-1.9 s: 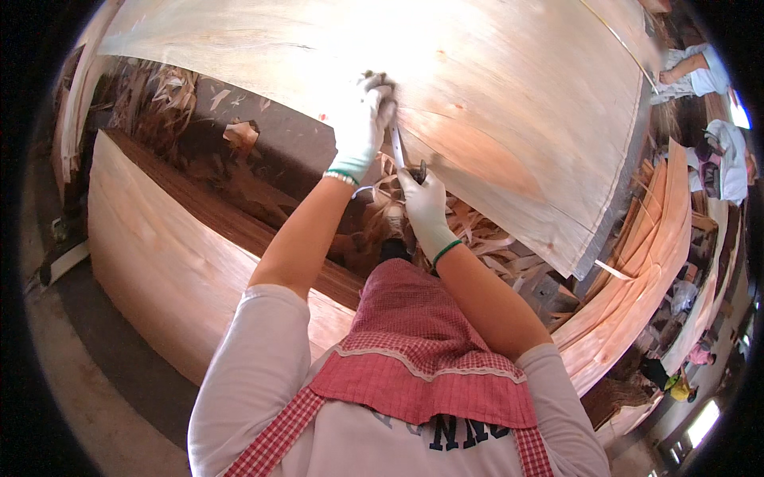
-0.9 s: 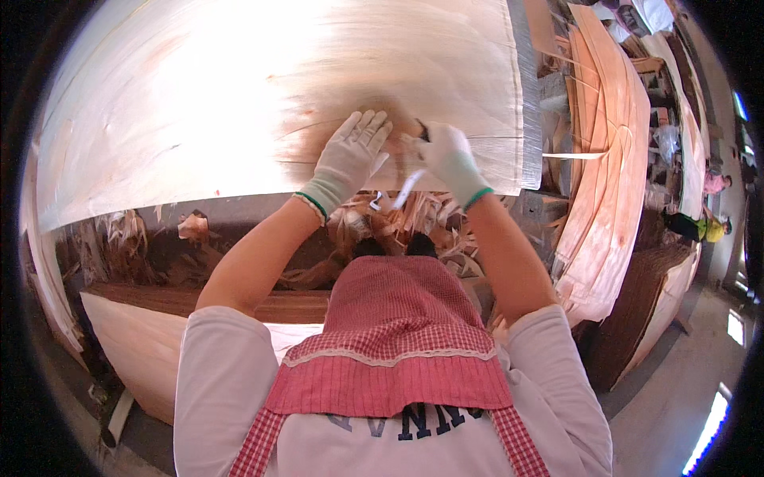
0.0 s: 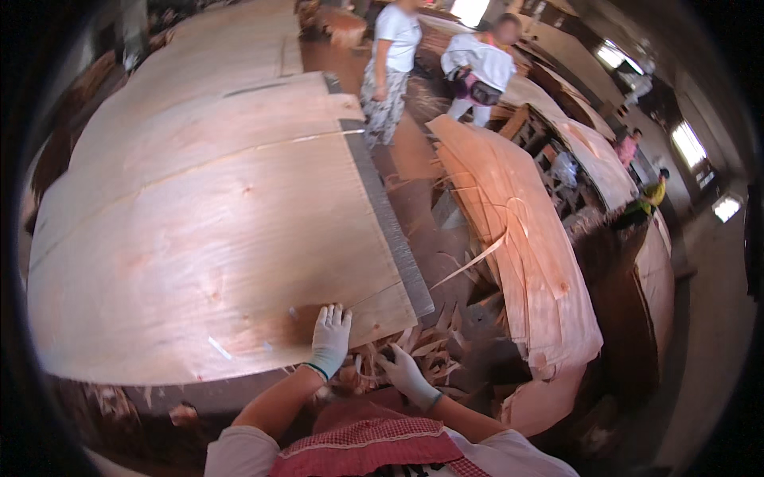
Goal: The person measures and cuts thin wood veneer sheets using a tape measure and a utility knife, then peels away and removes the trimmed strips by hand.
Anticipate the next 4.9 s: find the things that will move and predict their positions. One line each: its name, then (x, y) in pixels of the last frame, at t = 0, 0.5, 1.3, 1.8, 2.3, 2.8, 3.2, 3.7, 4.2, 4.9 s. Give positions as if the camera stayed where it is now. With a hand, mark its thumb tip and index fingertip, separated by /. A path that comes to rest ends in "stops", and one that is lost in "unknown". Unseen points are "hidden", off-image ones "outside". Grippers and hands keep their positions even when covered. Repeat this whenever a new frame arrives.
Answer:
dark utility knife: (387, 353) (396, 342) (391, 323) (376, 317) (280, 346) (104, 377) (140, 330) (142, 287) (167, 291) (166, 325)
white paper tape strip: (364, 340) (378, 342) (370, 323) (359, 313) (244, 341) (79, 388) (120, 317) (140, 296) (162, 282) (152, 324)
left hand: (345, 327)/(348, 309) (332, 320)/(333, 302) (361, 334)/(365, 325) (355, 321)/(359, 313) (215, 334)/(215, 331) unknown
right hand: (378, 354)/(379, 351) (388, 346)/(387, 343) (383, 325)/(379, 322) (369, 321)/(369, 311) (268, 351)/(269, 347) (95, 397)/(93, 390) (123, 320)/(127, 325) (139, 289)/(145, 290) (161, 271)/(163, 277) (157, 306)/(162, 311)

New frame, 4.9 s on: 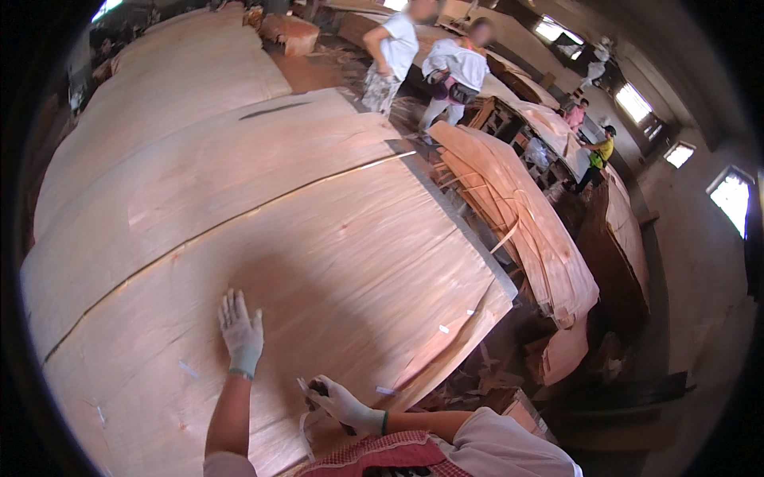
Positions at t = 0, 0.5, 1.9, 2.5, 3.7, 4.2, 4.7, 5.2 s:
dark utility knife: (330, 403) (426, 414) (620, 310) hidden hidden (463, 147) (435, 107) (381, 100)
white paper tape strip: (307, 411) (408, 399) (602, 323) hidden hidden hidden hidden hidden
large pale veneer sheet: (251, 250) (251, 250) (251, 250) (251, 250) (251, 250) (251, 250) (251, 250) (299, 238)
long thin wooden stick: (209, 230) (209, 230) (209, 230) (209, 230) (209, 230) (209, 230) (209, 230) (324, 226)
left hand: (257, 315)/(238, 296) (290, 438)/(267, 430) (465, 283)/(456, 269) (453, 238)/(446, 227) (353, 177)/(341, 176) (330, 171)/(316, 170) (363, 211)/(351, 222) (444, 208)/(442, 208)
right hand: (307, 389)/(309, 390) (409, 402)/(406, 402) (620, 299)/(618, 301) (555, 301)/(546, 303) (487, 162)/(483, 164) (468, 148)/(461, 150) (441, 109)/(434, 112) (382, 104)/(381, 106)

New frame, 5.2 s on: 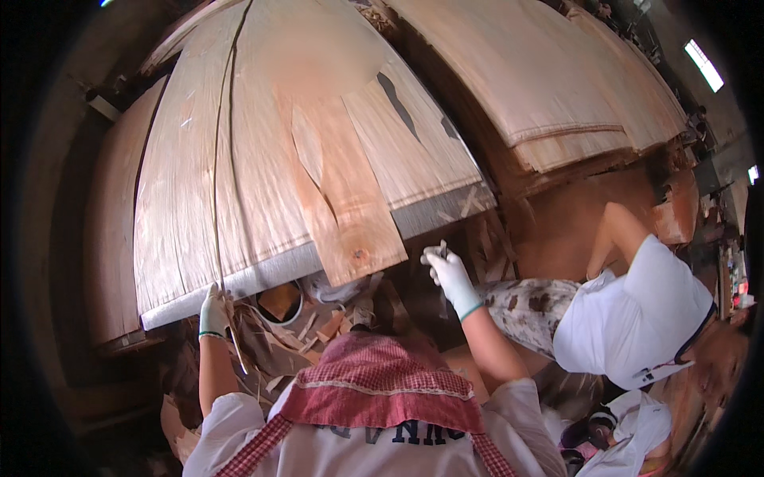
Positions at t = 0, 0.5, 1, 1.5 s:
dark utility knife: (443, 253) (411, 221) hidden hidden
large pale veneer sheet: (269, 161) (267, 144) (276, 143) (276, 125)
long thin wooden stick: (218, 149) (223, 129) (228, 115) (227, 107)
left hand: (213, 281)/(223, 288) (220, 265)/(225, 267) (229, 270)/(231, 270) (225, 263)/(233, 265)
right hand: (429, 253)/(426, 253) (419, 189)/(420, 196) (421, 201)/(422, 205) (415, 203)/(416, 212)

